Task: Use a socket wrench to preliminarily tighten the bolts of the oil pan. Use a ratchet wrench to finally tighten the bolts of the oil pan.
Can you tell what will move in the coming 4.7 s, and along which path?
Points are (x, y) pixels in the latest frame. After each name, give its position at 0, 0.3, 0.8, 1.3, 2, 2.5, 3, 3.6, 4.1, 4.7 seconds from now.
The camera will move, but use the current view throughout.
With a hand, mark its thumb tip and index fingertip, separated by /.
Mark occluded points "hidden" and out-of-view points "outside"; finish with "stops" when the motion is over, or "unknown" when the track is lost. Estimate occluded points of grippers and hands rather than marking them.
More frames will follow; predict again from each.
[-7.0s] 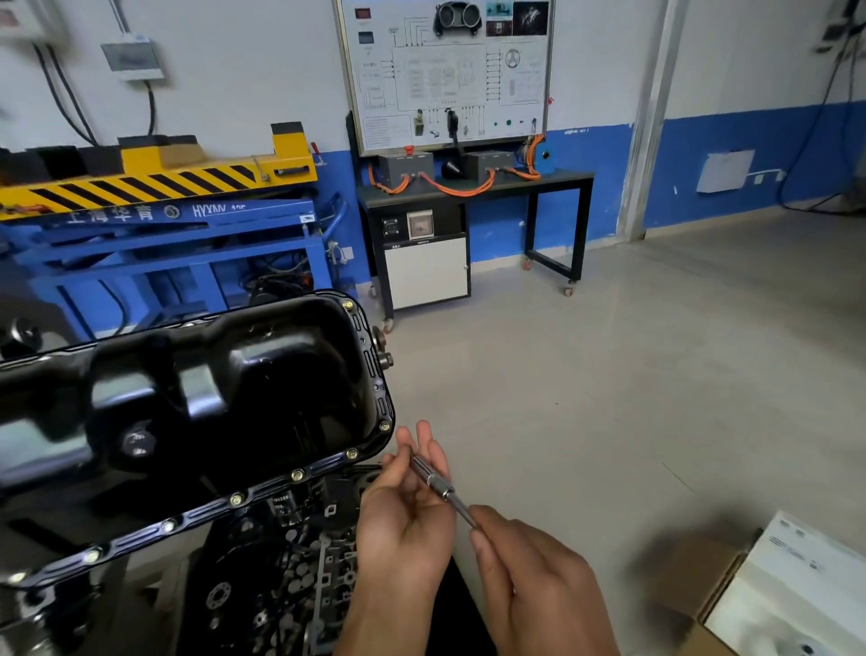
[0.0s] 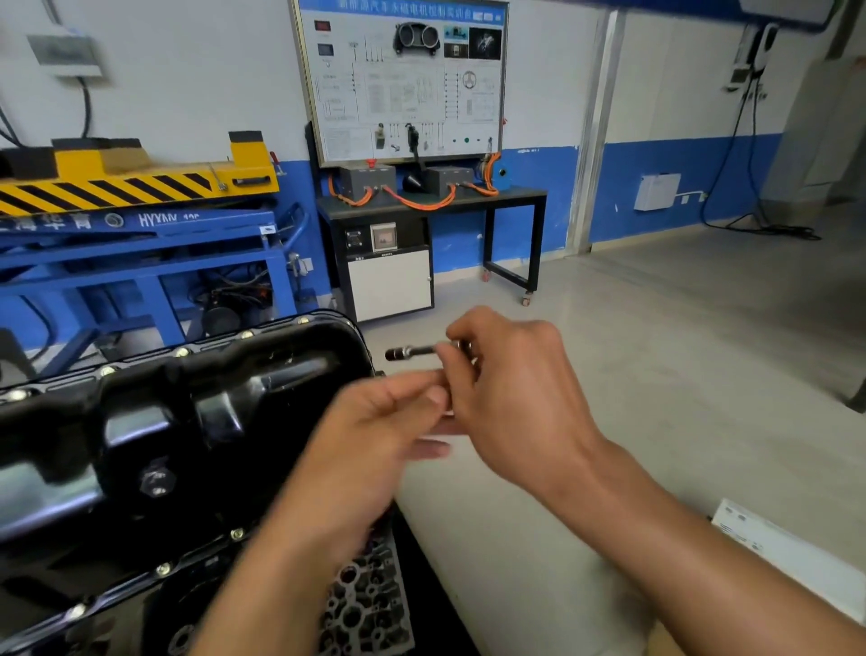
silver socket wrench with extension: (430, 350) (375, 298) (361, 297) (365, 304) (354, 307) (363, 312) (361, 302) (317, 272) hidden hidden
left hand: (438, 392)/(472, 388) (289, 235)/(312, 229) (307, 286)/(351, 298) (316, 306)/(359, 319) (332, 307)/(340, 326) (331, 310)/(362, 322) (325, 297)/(361, 299) (114, 243)/(153, 239) unknown
right hand: (440, 339)/(445, 339) (378, 273)/(389, 281) (370, 278)/(376, 278) (356, 290)/(373, 298) (371, 302)/(365, 294) (372, 303)/(379, 294) (375, 277)/(399, 287) (333, 213)/(370, 240) unknown

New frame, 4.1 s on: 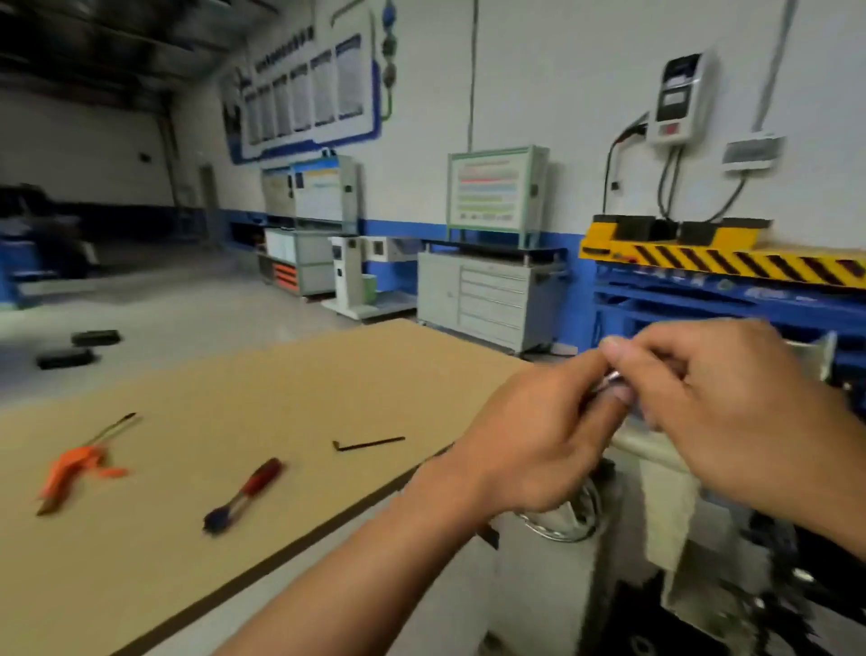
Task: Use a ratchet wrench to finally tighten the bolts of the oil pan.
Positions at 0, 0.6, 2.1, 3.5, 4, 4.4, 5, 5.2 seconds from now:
silver socket wrench with extension: (609, 381) hidden outside hidden outside hidden hidden hidden
red-handled ratchet wrench: (246, 494) (222, 495) outside outside outside outside outside outside
left hand: (624, 382)/(630, 386) (206, 511)/(189, 520) outside outside outside outside outside outside
right hand: (601, 342)/(624, 405) (351, 512)/(382, 539) outside outside outside outside outside outside

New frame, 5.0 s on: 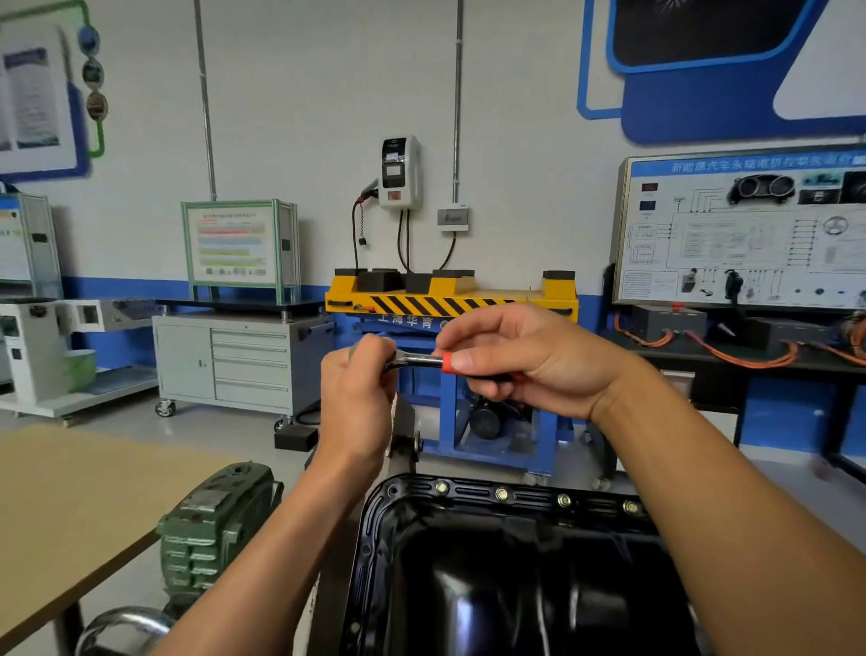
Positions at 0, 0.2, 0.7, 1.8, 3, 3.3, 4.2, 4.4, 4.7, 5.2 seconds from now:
red-handled ratchet wrench: (444, 361) (452, 340) (441, 353) (441, 378) (454, 388) (496, 496) (508, 477) (490, 399) (450, 387) (499, 520)
left hand: (394, 347)/(371, 382) (415, 345)/(385, 384) (443, 400)/(419, 441) (463, 451)/(426, 484) (431, 441)/(413, 476) (423, 412)/(445, 454) (426, 412)/(426, 469) (440, 416)/(427, 475) (444, 427)/(416, 480) (424, 400)/(469, 439)
right hand: (451, 367)/(436, 351) (459, 327)/(452, 319) (455, 300)/(443, 302) (445, 304)/(431, 309) (485, 337)/(473, 319) (573, 610)/(592, 563) (541, 529)/(552, 494) (497, 373)/(492, 356) (438, 346)/(443, 327) (436, 503)/(451, 474)

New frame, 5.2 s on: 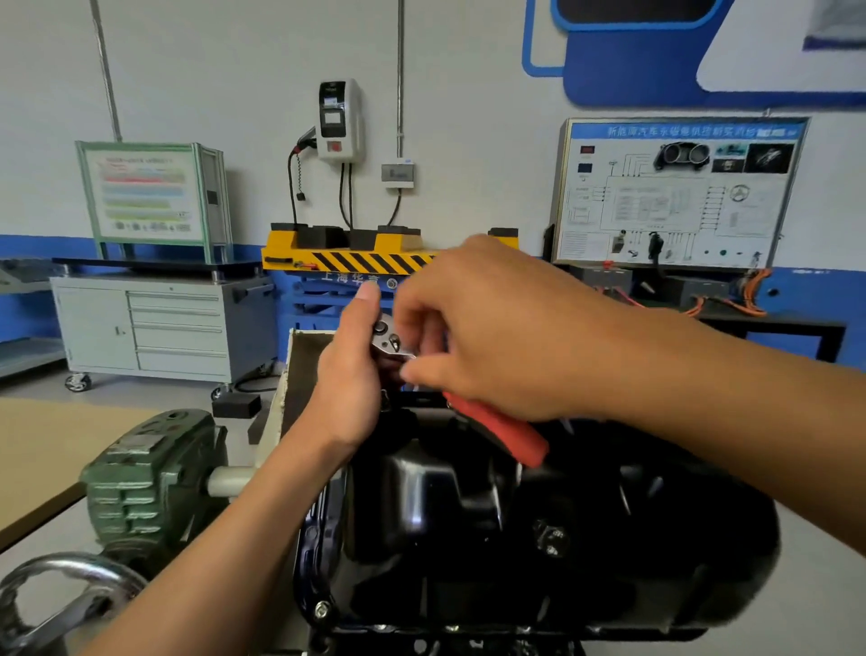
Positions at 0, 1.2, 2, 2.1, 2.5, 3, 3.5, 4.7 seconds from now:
red-handled ratchet wrench: (453, 395) hidden (322, 288) (339, 272) (419, 285) (395, 338) (368, 270) (395, 272)
left hand: (377, 289)/(423, 330) (398, 361)/(414, 386) (398, 370)/(404, 403) (397, 368)/(399, 406) (392, 369)/(394, 402) (389, 373)/(390, 402) (393, 369)/(397, 397) (397, 381)/(402, 387)
right hand: (392, 378)/(407, 350) (391, 314)/(386, 318) (376, 320)/(387, 339) (388, 316)/(388, 336) (384, 314)/(382, 325) (355, 377)/(425, 345) (385, 367)/(337, 314) (410, 331)/(418, 333)

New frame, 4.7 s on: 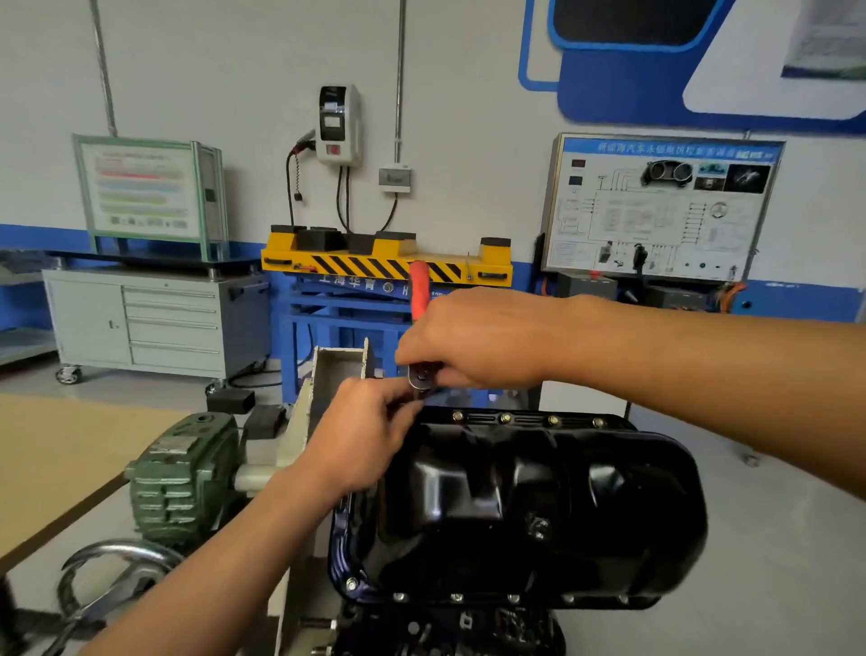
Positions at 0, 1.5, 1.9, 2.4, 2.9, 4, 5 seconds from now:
red-handled ratchet wrench: (419, 317) (455, 346) (406, 331) (422, 368) (438, 372) (383, 324) (440, 336)
left hand: (417, 402)/(420, 407) (415, 397)/(408, 408) (417, 400)/(416, 415) (407, 386)/(398, 409) (426, 385)/(421, 397) (416, 391)/(413, 409) (413, 398)/(408, 419)
right hand: (434, 368)/(442, 371) (413, 386)/(421, 389) (413, 408)/(396, 379) (388, 387)/(427, 372) (401, 401)/(447, 373) (417, 356)/(416, 368) (413, 356)/(428, 362)

